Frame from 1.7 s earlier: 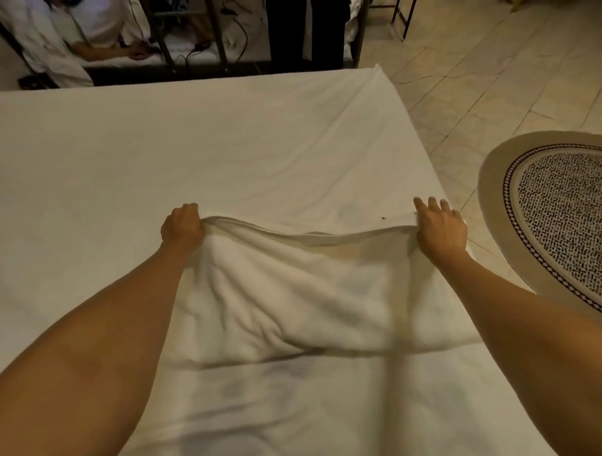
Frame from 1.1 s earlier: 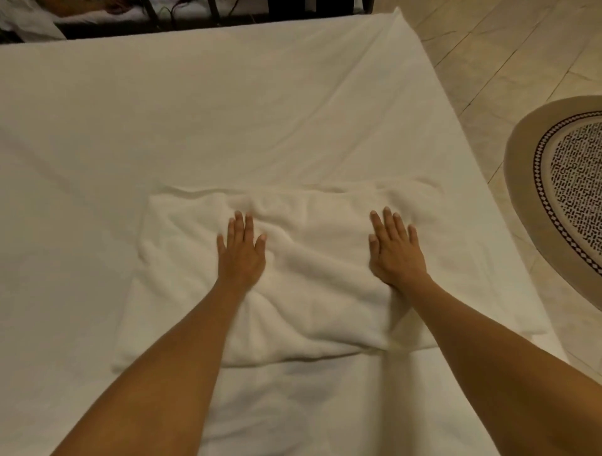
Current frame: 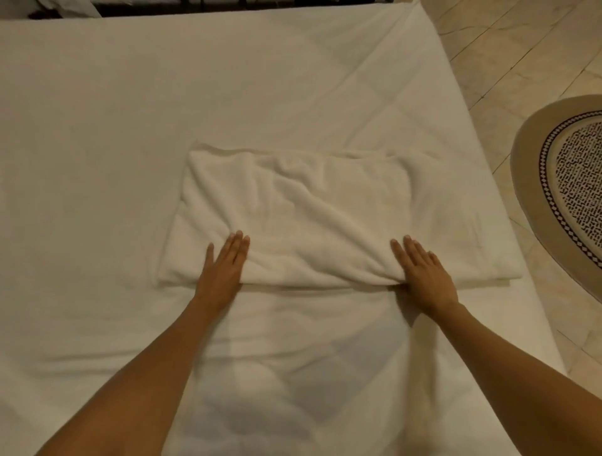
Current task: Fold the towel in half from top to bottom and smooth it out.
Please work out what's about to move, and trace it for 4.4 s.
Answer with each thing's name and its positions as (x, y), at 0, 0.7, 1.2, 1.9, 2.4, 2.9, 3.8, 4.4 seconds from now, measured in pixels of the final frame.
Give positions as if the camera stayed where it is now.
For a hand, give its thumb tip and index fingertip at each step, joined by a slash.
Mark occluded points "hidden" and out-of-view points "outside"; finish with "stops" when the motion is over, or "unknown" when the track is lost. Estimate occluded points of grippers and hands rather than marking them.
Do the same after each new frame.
white towel: (329, 221) (302, 261) (240, 379) (238, 400) (238, 400) (238, 400) (245, 415) (214, 424)
left hand: (224, 294)/(236, 252) (160, 316)/(185, 279) outside/(73, 451) outside/(122, 414) (283, 388)/(299, 346) (377, 369)/(404, 333) (362, 353)/(382, 335) (330, 390)/(363, 353)
right hand: (396, 281)/(397, 239) (396, 338)/(387, 288) outside/(326, 443) outside outside (384, 455)/(429, 448) (384, 454)/(424, 455) outside

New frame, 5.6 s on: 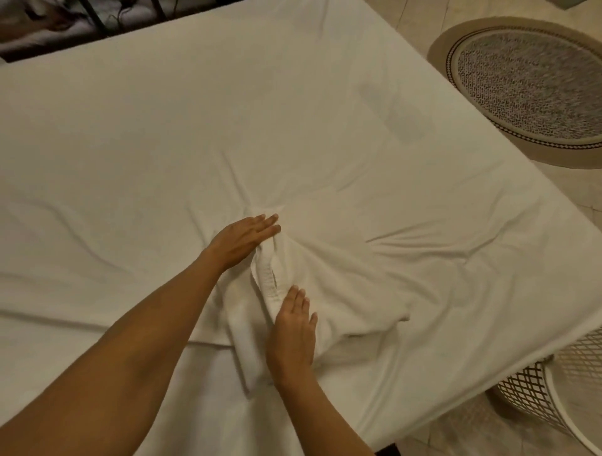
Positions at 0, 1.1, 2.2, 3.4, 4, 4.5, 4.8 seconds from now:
white towel: (315, 282) (289, 290) (285, 292) (287, 297) (296, 312) (296, 321) (326, 285)
left hand: (239, 244)/(269, 230) (235, 259)/(232, 241) (247, 258)/(234, 238) (251, 265)/(236, 239) (253, 278)/(248, 265) (244, 286)/(228, 273) (260, 258)/(239, 228)
right hand: (279, 342)/(295, 299) (274, 348)/(282, 327) (307, 303)/(312, 275) (297, 252)/(297, 214) (320, 251)/(324, 244) (355, 255)/(350, 244) (393, 264)/(415, 239)

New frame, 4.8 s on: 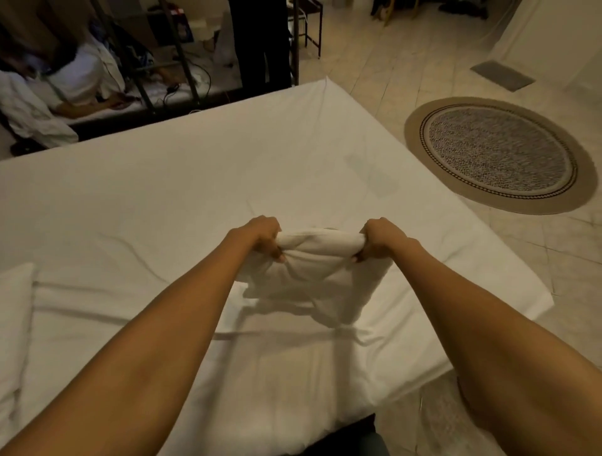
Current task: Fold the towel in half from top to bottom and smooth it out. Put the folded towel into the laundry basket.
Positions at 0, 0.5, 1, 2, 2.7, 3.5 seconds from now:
white towel: (318, 275) (420, 274) (589, 302) outside (597, 383) (526, 391)
left hand: (285, 261)/(273, 247) (389, 240)/(375, 223) (554, 261)/(540, 240) outside (596, 372)/(589, 372) (519, 377)/(496, 372)
right hand: (352, 264)/(364, 252) (464, 263)/(480, 252) outside outside outside (521, 408)/(523, 397)

